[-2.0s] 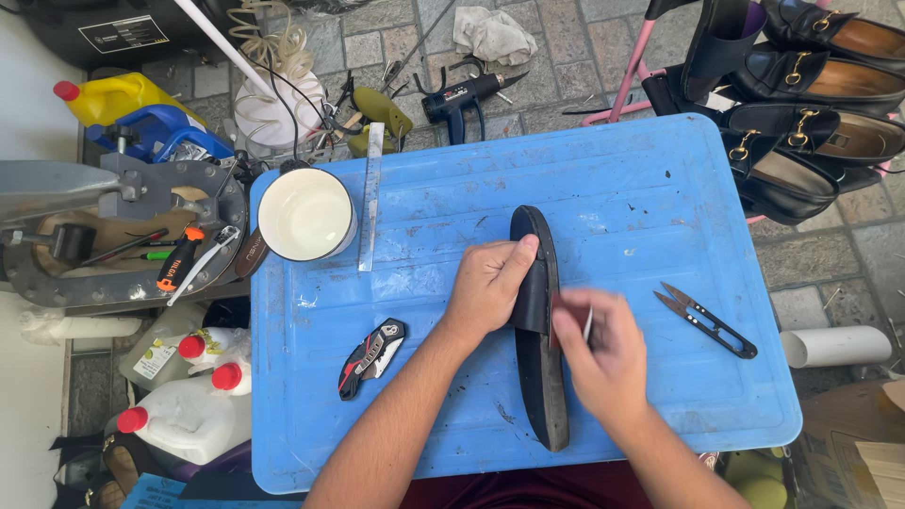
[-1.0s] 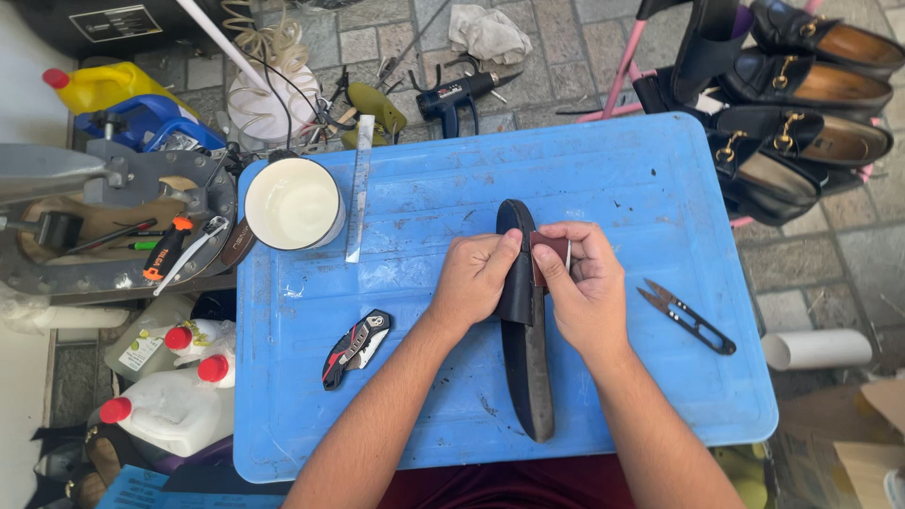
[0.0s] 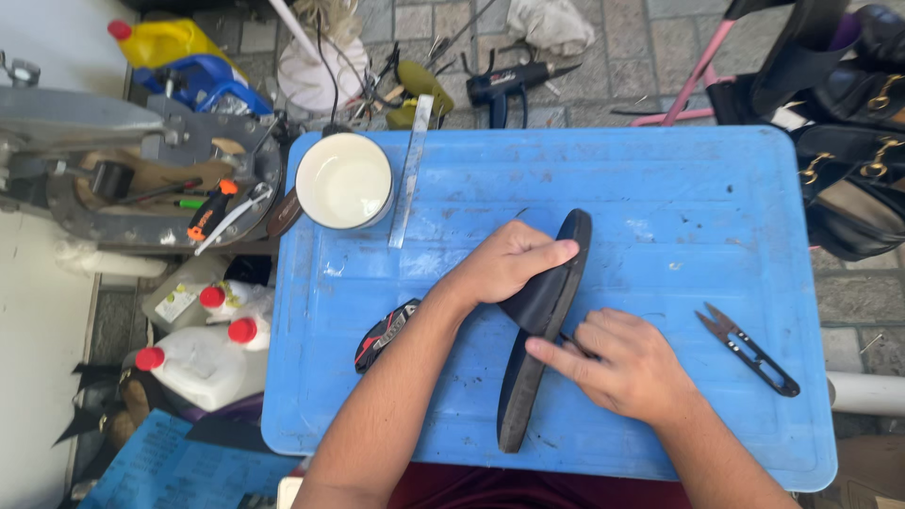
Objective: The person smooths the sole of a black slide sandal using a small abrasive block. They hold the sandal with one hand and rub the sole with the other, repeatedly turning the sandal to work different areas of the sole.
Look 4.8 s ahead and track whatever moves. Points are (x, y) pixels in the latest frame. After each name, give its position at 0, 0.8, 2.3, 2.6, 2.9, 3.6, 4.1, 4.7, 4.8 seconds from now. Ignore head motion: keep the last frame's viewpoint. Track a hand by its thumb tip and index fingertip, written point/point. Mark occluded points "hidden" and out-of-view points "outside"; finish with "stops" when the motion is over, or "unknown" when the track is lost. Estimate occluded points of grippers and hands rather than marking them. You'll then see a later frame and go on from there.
black slide sandal: (540, 325) (539, 326) (593, 261) (587, 263) stops
small reddish-brown abrasive pad: (577, 346) hidden (681, 249) (678, 245) (684, 242) (689, 242) (654, 262) (669, 250) (673, 246)
left hand: (572, 247)/(536, 278) (569, 252)/(550, 286) (606, 295)/(631, 220) (603, 293)/(624, 218) (603, 291)/(623, 218) (606, 291)/(618, 217) (603, 294)/(619, 218) (602, 290)/(612, 218) (601, 299)/(606, 216)
right hand: (562, 349)/(529, 342) (589, 313)/(564, 288) (671, 259)/(683, 244) (649, 272)/(658, 253) (651, 265)/(658, 244) (651, 267)/(656, 250) (626, 279)/(630, 264) (641, 270)/(644, 256) (645, 270)/(645, 255)

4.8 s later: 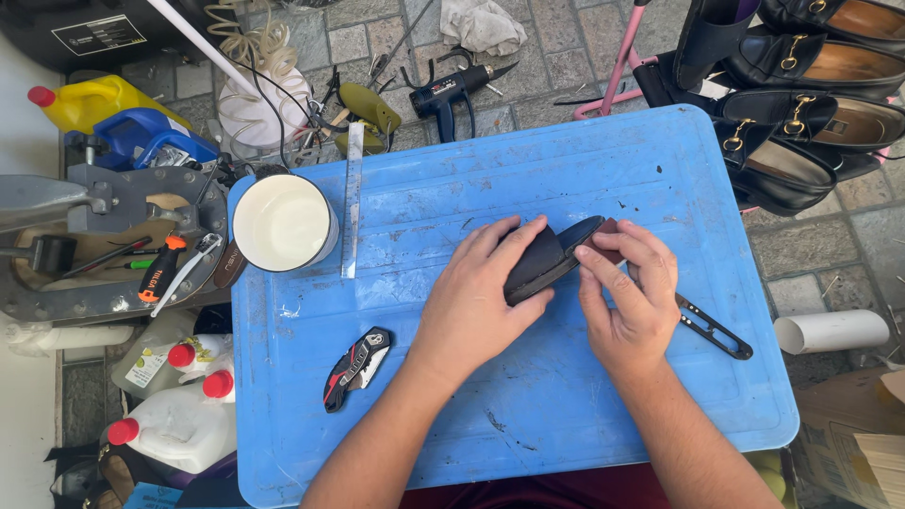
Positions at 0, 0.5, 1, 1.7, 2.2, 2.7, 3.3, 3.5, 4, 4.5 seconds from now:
black slide sandal: (526, 274) (521, 284) (536, 286) (540, 286) (537, 288) (522, 280) (492, 249) (481, 257) (508, 214) (517, 216)
small reddish-brown abrasive pad: (605, 240) (609, 237) (607, 268) (608, 275) (598, 286) (599, 309) (623, 247) (619, 254) (598, 273) (584, 279)
left hand: (545, 301)/(537, 221) (531, 273)/(533, 237) (555, 278)/(550, 248) (561, 283)/(554, 258) (561, 282)/(555, 255) (527, 257)/(525, 227) (481, 289)/(525, 227) (467, 292)/(513, 237) (506, 235)/(549, 207) (518, 176)/(527, 182)
right hand: (584, 266)/(579, 253) (611, 245)/(611, 239) (613, 252)/(620, 254) (607, 263)/(628, 263) (600, 273)/(617, 273) (598, 304)/(609, 296) (618, 250)/(623, 239) (617, 255)/(620, 242) (602, 266)/(593, 265) (579, 276)/(574, 274)

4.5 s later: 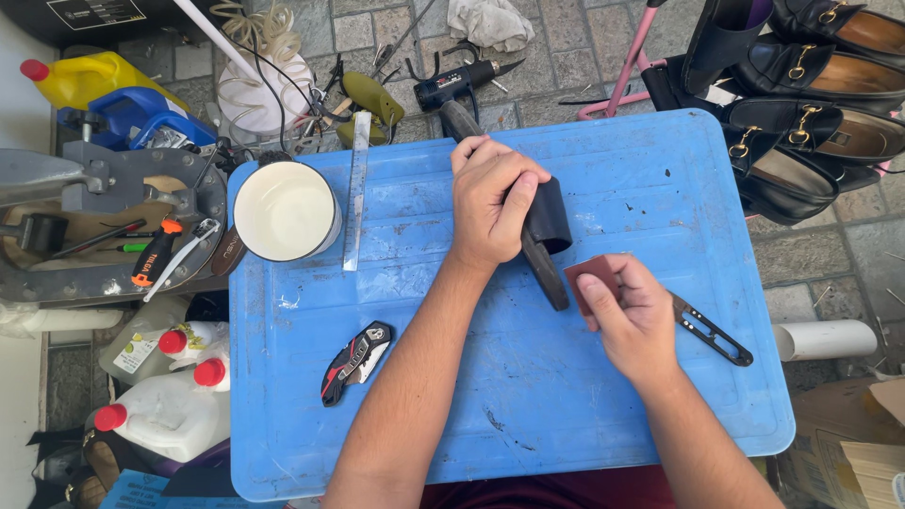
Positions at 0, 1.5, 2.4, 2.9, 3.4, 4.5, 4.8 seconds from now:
small reddish-brown abrasive pad: (591, 281) (573, 272) (581, 288) (573, 271) (574, 270) (572, 271) (580, 292)
left hand: (532, 175)/(540, 181) (519, 196)/(530, 183) stops
right hand: (587, 278)/(581, 276) (553, 261)/(556, 269) (561, 277)/(564, 289) (552, 257)/(558, 265) (554, 255)/(560, 261) (554, 260)/(560, 264) (558, 273)/(565, 275)

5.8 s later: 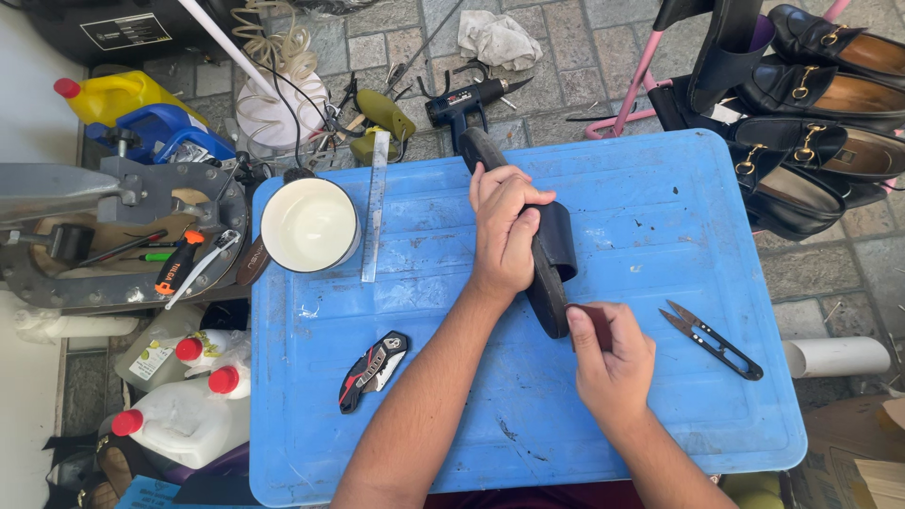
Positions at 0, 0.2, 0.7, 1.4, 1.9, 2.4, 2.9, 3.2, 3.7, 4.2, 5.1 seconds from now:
small reddish-brown abrasive pad: (595, 325) (582, 284) (592, 321) (582, 289) (581, 286) (594, 328) (605, 349) (592, 326) (606, 278) (606, 312) (583, 300)
right hand: (573, 309)/(577, 311) (564, 272)/(569, 277) (572, 304)/(578, 307) (565, 278)/(572, 282) (561, 275)/(566, 281) (573, 308)/(580, 311) (586, 337)/(588, 337) (586, 332)/(583, 319) (598, 287)/(603, 272) (620, 329)/(610, 308) (565, 283)/(562, 294)

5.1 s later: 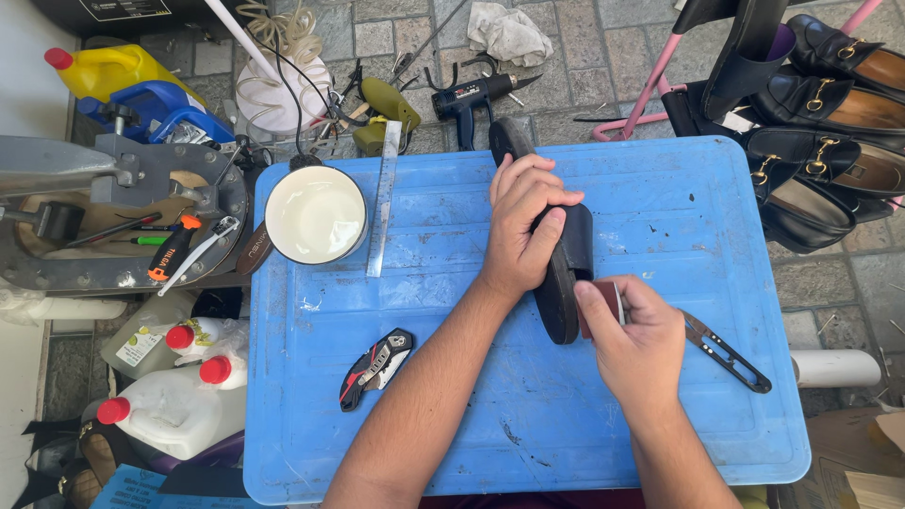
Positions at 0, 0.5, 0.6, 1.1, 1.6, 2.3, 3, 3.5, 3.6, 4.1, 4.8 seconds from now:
black slide sandal: (557, 239) (557, 238) (556, 239) (557, 237) (558, 237) (561, 242) (560, 237) (560, 237) (559, 237) (562, 241) (553, 259)
small reddish-brown abrasive pad: (602, 304) (606, 301) (602, 287) (602, 290) (608, 317) (603, 291) (607, 323) (606, 333) (604, 325) (603, 351) (597, 363)
left hand: (565, 214)/(576, 201) (563, 215)/(576, 202) (563, 215)/(577, 202) (561, 217)/(577, 203) (562, 214)/(575, 201) (562, 219)/(576, 205) (563, 215)/(579, 204) (564, 216)/(577, 204) (562, 216)/(576, 204) (560, 214)/(577, 204) (531, 289)/(520, 244)
right hand: (584, 286)/(581, 297) (580, 285)/(588, 295) (578, 274)/(587, 279) (579, 274)/(585, 276) (584, 296)/(590, 300) (583, 277)/(585, 288) (586, 301)/(588, 310) (586, 313)/(586, 319) (586, 304)/(586, 310) (586, 335)/(588, 334) (602, 351)/(586, 352)

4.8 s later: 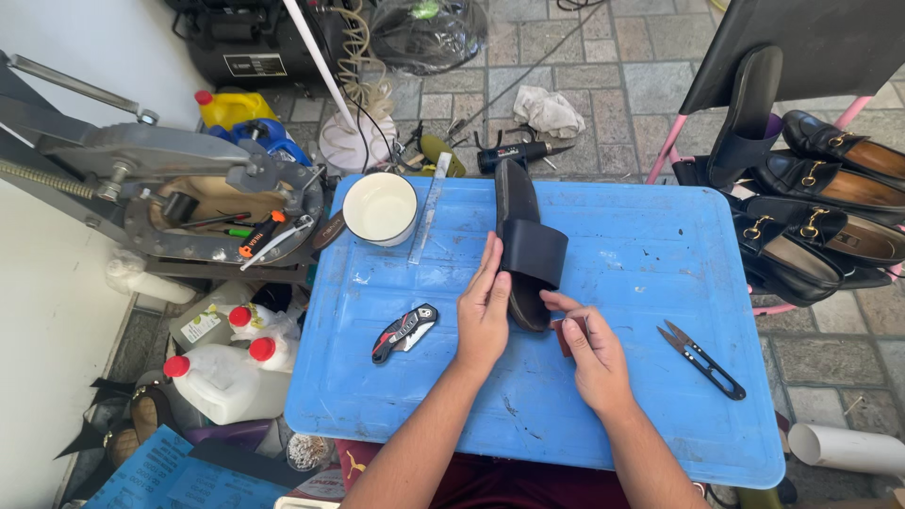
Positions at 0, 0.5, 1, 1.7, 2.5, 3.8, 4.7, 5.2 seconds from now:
black slide sandal: (526, 246) (523, 242) (521, 237) (490, 283) stops
small reddish-brown abrasive pad: (567, 335) (560, 331) (563, 322) (549, 353) (551, 325) (545, 323) (548, 320) (557, 339)
left hand: (508, 270)/(499, 234) (518, 275)/(508, 246) (527, 280)/(524, 243) (497, 306)/(484, 260) (539, 376)/(513, 275) (535, 364)/(517, 278) (536, 366)/(517, 279) (536, 373)/(514, 276)
right hand: (570, 323)/(558, 328) (564, 315)/(555, 326) (566, 306)/(556, 313) (553, 337)/(545, 348) (534, 313)/(533, 324) (530, 311)/(537, 312) (529, 309)/(535, 314) (546, 327)/(541, 329)

